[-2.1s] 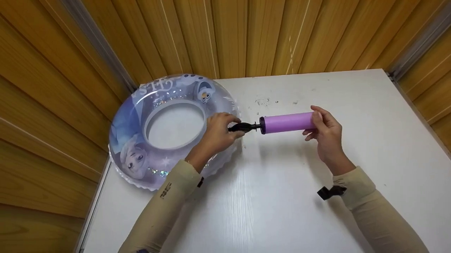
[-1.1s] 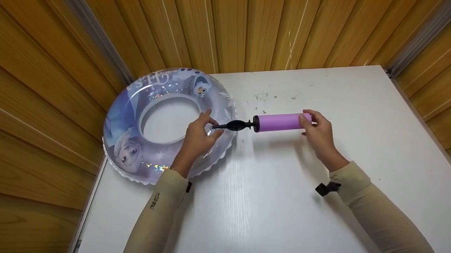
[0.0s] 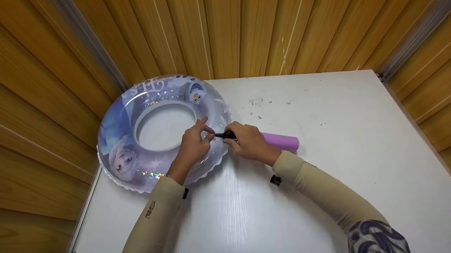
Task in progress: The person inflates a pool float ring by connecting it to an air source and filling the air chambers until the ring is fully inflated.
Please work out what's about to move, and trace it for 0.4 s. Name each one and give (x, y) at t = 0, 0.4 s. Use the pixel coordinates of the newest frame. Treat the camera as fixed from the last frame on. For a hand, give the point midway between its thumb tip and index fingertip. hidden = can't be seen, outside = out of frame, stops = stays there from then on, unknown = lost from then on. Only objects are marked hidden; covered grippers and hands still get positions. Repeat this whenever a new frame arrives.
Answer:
purple hand pump with black nozzle: (264, 140) (269, 131)

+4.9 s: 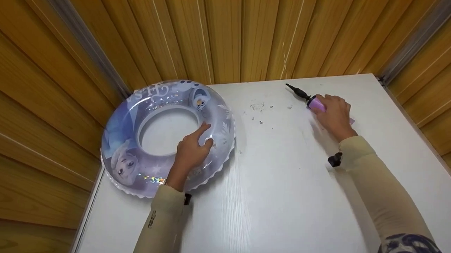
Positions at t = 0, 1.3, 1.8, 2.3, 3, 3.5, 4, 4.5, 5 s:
left hand: (215, 133) (214, 134) (215, 141) (213, 141) (206, 132) (193, 150) (195, 156) stops
right hand: (319, 103) (217, 149) (218, 147) (215, 146) stops

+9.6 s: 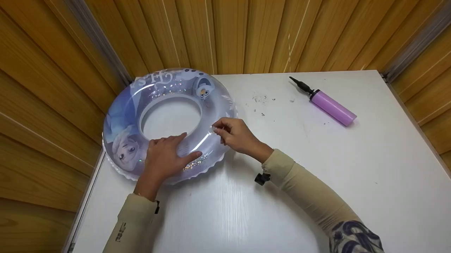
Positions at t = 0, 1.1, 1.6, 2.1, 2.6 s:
left hand: (198, 145) (214, 134) (214, 135) (209, 133) (204, 136)
right hand: (217, 133) (218, 134) (221, 136) (230, 125) (271, 116)

